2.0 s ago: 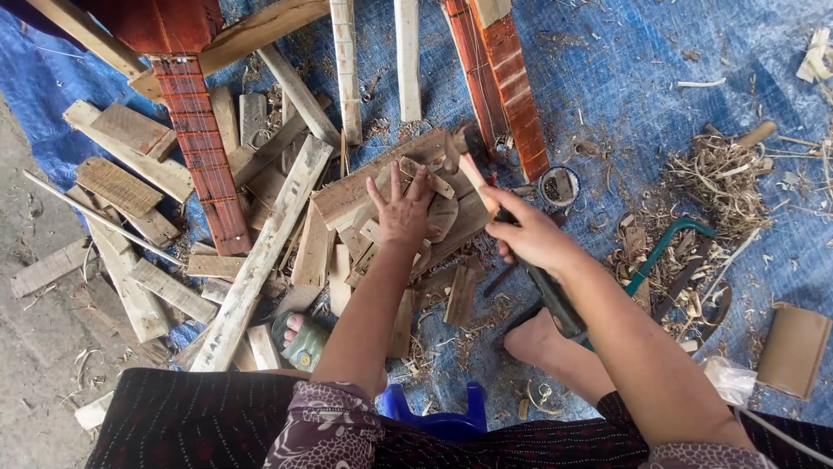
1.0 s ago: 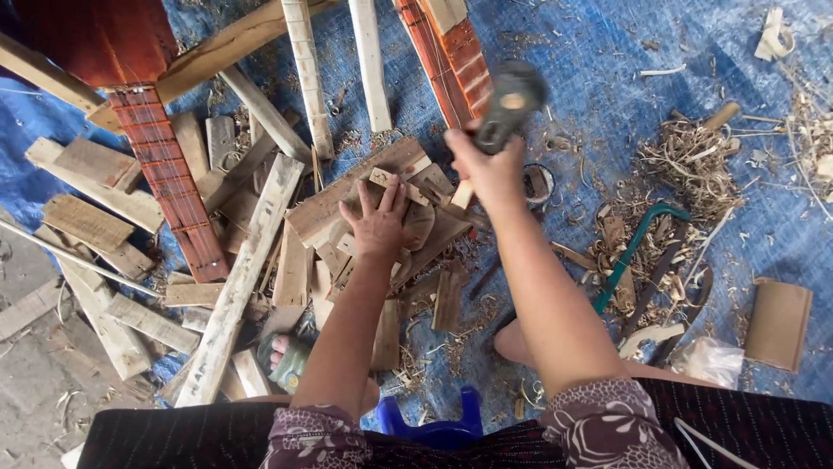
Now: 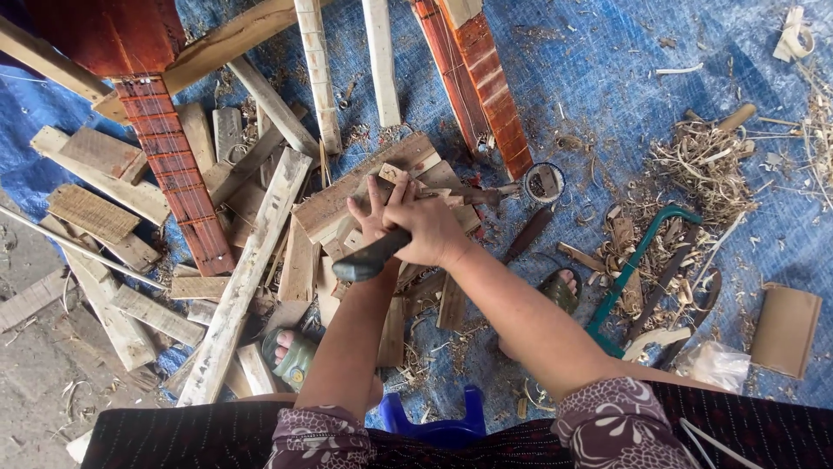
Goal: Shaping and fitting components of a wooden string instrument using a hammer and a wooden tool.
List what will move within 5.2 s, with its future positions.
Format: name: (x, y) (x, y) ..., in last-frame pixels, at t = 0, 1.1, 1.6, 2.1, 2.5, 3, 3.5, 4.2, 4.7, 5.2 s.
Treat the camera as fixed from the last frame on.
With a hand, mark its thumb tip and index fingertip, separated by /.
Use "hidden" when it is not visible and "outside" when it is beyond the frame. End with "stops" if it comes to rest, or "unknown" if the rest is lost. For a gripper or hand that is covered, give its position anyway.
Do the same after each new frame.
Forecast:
claw hammer with black grip: (414, 229) (428, 229) (552, 225) (541, 265) (519, 288) (499, 246) (490, 255) (501, 232) (503, 228) (495, 248)
left hand: (411, 214)/(403, 175) (402, 213)/(407, 188) (421, 243)/(412, 185) (422, 240)/(418, 189) (420, 242)/(417, 192) (422, 243)/(418, 193) (421, 242)/(416, 193) (420, 237)/(417, 190) (409, 224)/(416, 191) (412, 225)/(417, 190)
right hand: (388, 237)/(394, 231) (389, 232)/(394, 224) (560, 201)/(551, 209) (552, 259)/(537, 264) (513, 271)/(513, 268) (479, 236)/(475, 193) (475, 251)/(467, 210) (488, 234)/(496, 182) (487, 225)/(491, 174) (478, 241)/(482, 186)

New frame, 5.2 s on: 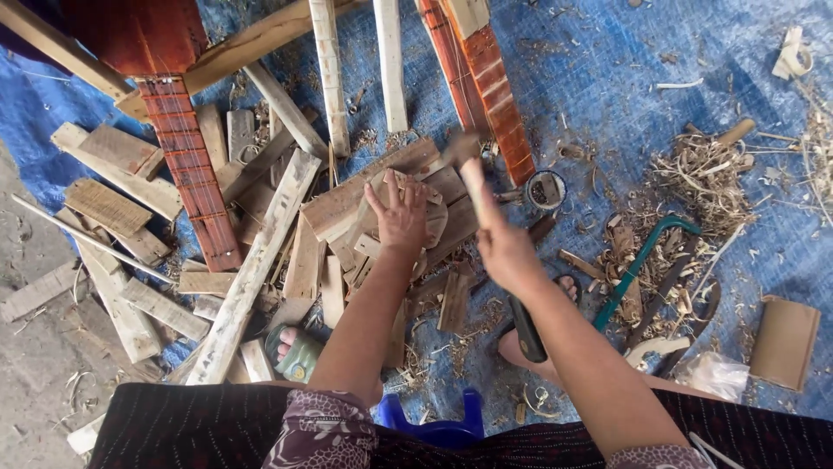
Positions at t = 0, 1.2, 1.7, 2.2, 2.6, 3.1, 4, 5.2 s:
claw hammer with black grip: (498, 245) (506, 233) (492, 286) (521, 217) (455, 180) (442, 138) (456, 101) (531, 275)
left hand: (418, 224)/(424, 190) (425, 232)/(422, 191) (423, 224)/(422, 189) (432, 238)/(423, 188) (435, 238)/(423, 188) (432, 237)/(425, 185) (432, 238)/(422, 187) (372, 270)/(353, 230)
right hand: (482, 237)/(487, 185) (494, 234)/(501, 187) (487, 269)/(470, 258) (501, 204)/(506, 218) (424, 186)/(439, 200) (407, 141)/(426, 157) (427, 78)/(441, 107) (545, 265)/(531, 264)

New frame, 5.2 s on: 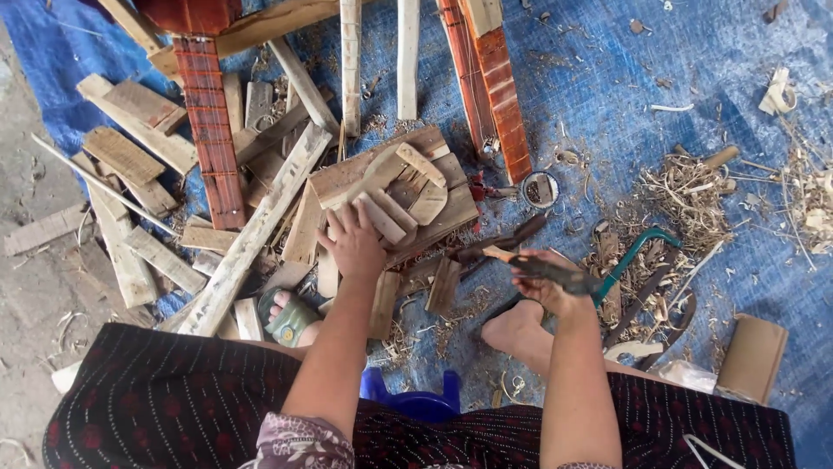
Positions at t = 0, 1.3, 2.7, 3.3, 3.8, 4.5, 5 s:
claw hammer with black grip: (523, 262) (486, 229) (476, 230) (540, 222) (500, 177) (492, 117) (510, 117)
left hand: (372, 244)/(359, 203) (378, 230)/(359, 217) (382, 215)/(361, 211) (381, 233)/(358, 233) (434, 212)/(424, 160) stops
right hand: (538, 252)/(524, 252) (479, 239)/(488, 198) (469, 241)/(477, 203) (507, 230)/(508, 216) (486, 157)/(471, 168) (487, 91)/(469, 102) (500, 88)/(490, 101)

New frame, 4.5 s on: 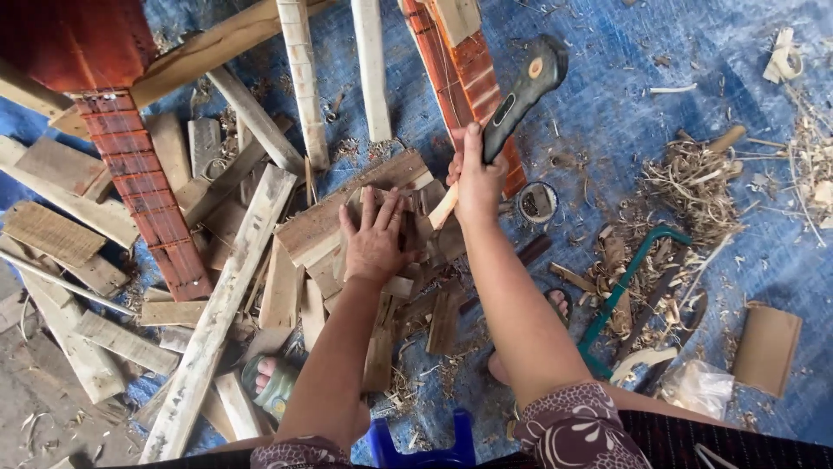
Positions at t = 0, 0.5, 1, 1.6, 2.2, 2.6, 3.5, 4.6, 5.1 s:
claw hammer with black grip: (482, 154) (501, 145) (507, 149) (515, 164) (508, 194) (515, 268) (448, 184) (520, 283) (494, 318)
left hand: (420, 257)/(402, 198) (421, 257)/(402, 198) (419, 256)/(401, 198) (419, 255)/(400, 197) (422, 256)/(404, 196) (423, 255)/(404, 198) (423, 254)/(405, 197) (412, 257)/(348, 213) (370, 296)/(331, 291)
right hand: (472, 126)/(452, 137) (486, 112)/(476, 126) (502, 114)/(486, 129) (510, 135)/(496, 148) (491, 164)/(474, 179) (487, 265)/(495, 256) (411, 179)/(423, 183) (526, 291)/(530, 277) (482, 314)/(480, 306)

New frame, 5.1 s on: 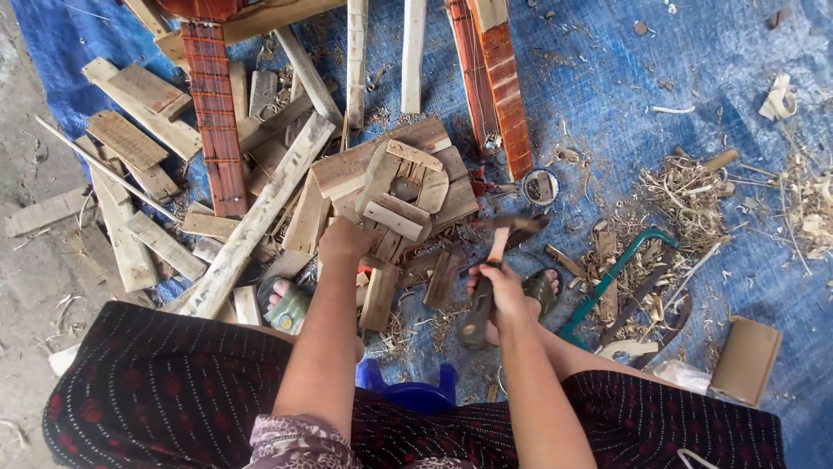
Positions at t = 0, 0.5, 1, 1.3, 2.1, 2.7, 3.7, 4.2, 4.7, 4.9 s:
claw hammer with black grip: (489, 274) (457, 233) (465, 223) (489, 200) (469, 223) (485, 224) (479, 237) stops
small wooden instrument body with sound hole: (402, 193) (403, 191) (406, 189) (405, 189) (414, 187) stops
left hand: (382, 239)/(348, 232) (418, 245)/(375, 195) (412, 229)/(390, 188) (418, 238)/(389, 193) (424, 237)/(394, 189) (426, 233)/(396, 191) (433, 246)/(408, 190) (433, 242)/(414, 189) (415, 232)/(409, 189) (415, 233)/(408, 189)
right hand: (479, 268)/(478, 263) (448, 236)/(458, 205) (454, 227)/(463, 199) (482, 209)/(507, 172) (463, 232)/(473, 193) (478, 232)/(484, 196) (475, 244)/(490, 216) (474, 242)/(488, 213) (471, 244)/(479, 212) (472, 243)/(480, 209)

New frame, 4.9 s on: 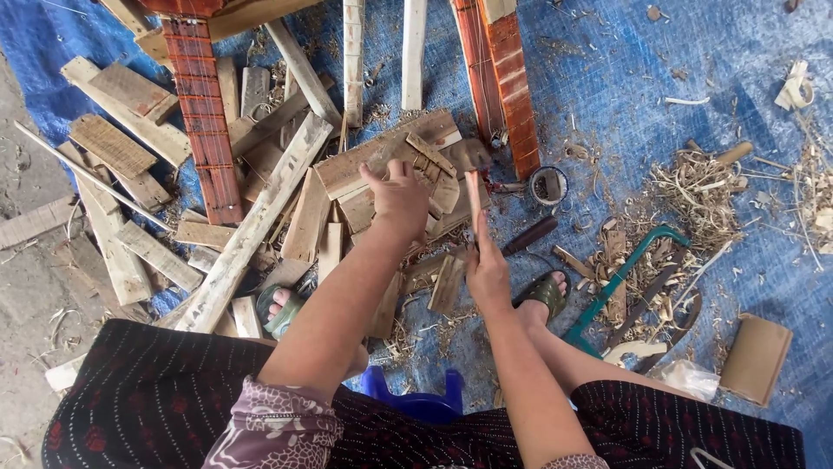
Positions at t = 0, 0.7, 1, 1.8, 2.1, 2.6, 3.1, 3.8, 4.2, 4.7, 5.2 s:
claw hammer with black grip: (480, 237) (482, 239) (496, 239) (496, 257) (499, 253) (509, 211) (518, 216) (535, 176) (536, 140) (536, 129) (470, 95)
left hand: (415, 241)/(407, 193) (399, 241)/(407, 197) (409, 250)/(411, 199) (456, 180)/(448, 165) (455, 169)/(448, 168) (452, 189)/(427, 131) (450, 209)/(433, 141) (446, 203)/(442, 147) (444, 200)/(443, 148) (436, 197)/(443, 152) (431, 188)/(446, 150)
right hand: (475, 250)/(483, 215) (480, 240)/(492, 212) (492, 240)/(508, 215) (488, 262)/(509, 231) (490, 261)/(507, 228) (521, 215)/(507, 204) (502, 206)/(501, 216) (546, 149)/(521, 174) (541, 114)/(516, 148) (546, 100)/(519, 134) (458, 61)/(456, 78)

